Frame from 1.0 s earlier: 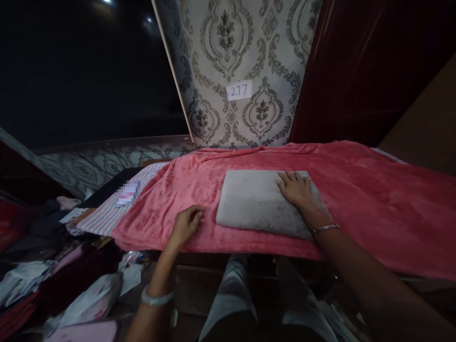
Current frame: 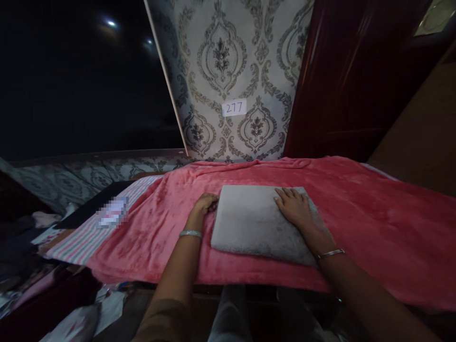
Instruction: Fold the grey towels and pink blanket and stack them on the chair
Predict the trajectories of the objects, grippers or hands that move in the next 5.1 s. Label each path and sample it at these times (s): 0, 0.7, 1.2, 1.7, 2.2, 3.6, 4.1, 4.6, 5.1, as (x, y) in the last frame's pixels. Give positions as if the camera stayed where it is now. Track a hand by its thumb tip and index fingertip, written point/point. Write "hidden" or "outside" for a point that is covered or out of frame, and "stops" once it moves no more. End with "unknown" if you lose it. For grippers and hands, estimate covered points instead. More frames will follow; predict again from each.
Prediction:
left hand: (220, 193)/(218, 200) (220, 193)/(219, 199) (222, 202)/(217, 205) (222, 198)/(218, 203) (220, 218)/(214, 224) (217, 235)/(210, 240) (215, 248)/(213, 240) (212, 244)/(206, 247) (212, 244)/(209, 240)

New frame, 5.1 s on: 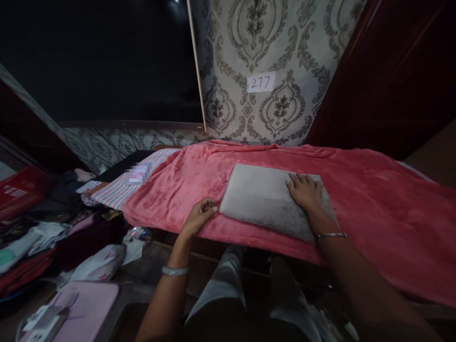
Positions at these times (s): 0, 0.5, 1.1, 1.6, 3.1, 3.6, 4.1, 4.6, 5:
left hand: (220, 208)/(217, 206) (217, 206)/(213, 210) (217, 207)/(214, 209) (218, 209)/(216, 211) (214, 204)/(208, 208) (220, 204)/(214, 208) (153, 227)/(149, 233) (167, 222)/(169, 223) (222, 206)/(221, 208)

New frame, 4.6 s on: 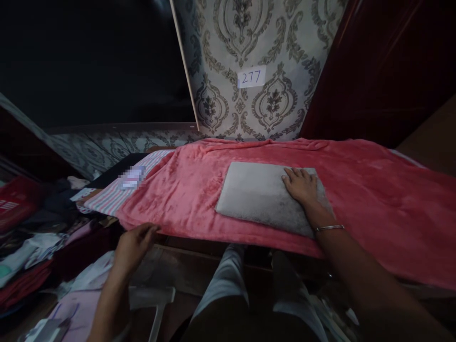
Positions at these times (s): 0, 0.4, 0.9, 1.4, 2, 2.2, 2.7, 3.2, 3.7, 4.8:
folded grey towel: (271, 194) (271, 194) (271, 194) (271, 194) (271, 194) (271, 194) (272, 192) (278, 193) (286, 214) (274, 215)
left hand: (163, 227)/(166, 228) (219, 207)/(218, 208) (218, 206)/(215, 211) (240, 189)/(239, 175) (248, 187)/(244, 174) (248, 186)/(244, 173) (232, 176)/(226, 169) (236, 200)/(234, 202) (246, 212)/(243, 203) (246, 221)/(246, 213)
right hand: (285, 177)/(285, 170) (285, 176)/(285, 170) (284, 177)/(285, 170) (283, 176)/(284, 169) (282, 172)/(284, 165) (298, 178)/(299, 168) (320, 190)/(321, 182) (316, 194)/(312, 181) (337, 233)/(332, 208) (258, 182)/(254, 183)

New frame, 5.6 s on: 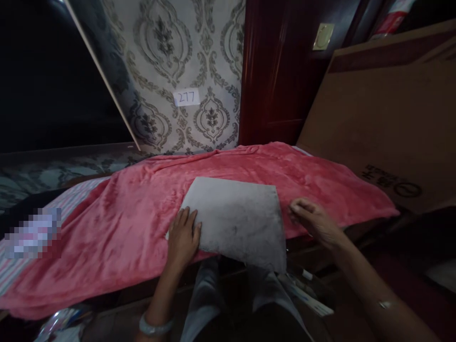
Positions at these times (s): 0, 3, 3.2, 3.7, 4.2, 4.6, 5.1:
folded grey towel: (232, 219) (222, 218) (231, 222) outside hidden outside outside
right hand: (290, 207)/(291, 212) (249, 199)/(244, 180) (268, 198)/(262, 177) unknown

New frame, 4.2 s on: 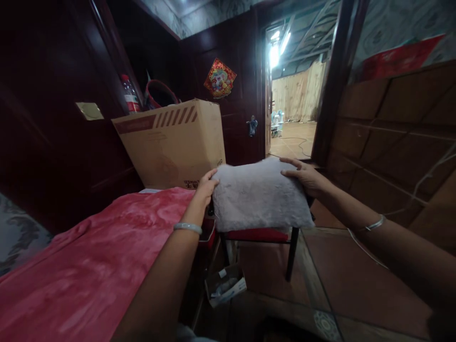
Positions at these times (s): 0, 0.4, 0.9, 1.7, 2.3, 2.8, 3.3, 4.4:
left hand: (218, 181)/(218, 167) (217, 176)/(217, 165) (218, 177)/(222, 168) (240, 192)/(238, 168) (223, 206)/(217, 179) (137, 301)/(136, 274) outside outside
right hand: (280, 171)/(278, 158) (279, 169)/(277, 158) (282, 169)/(279, 159) (261, 185)/(255, 164) (248, 180)/(243, 156) (243, 191)/(240, 171) (194, 230)/(184, 211) (120, 320)/(117, 301)

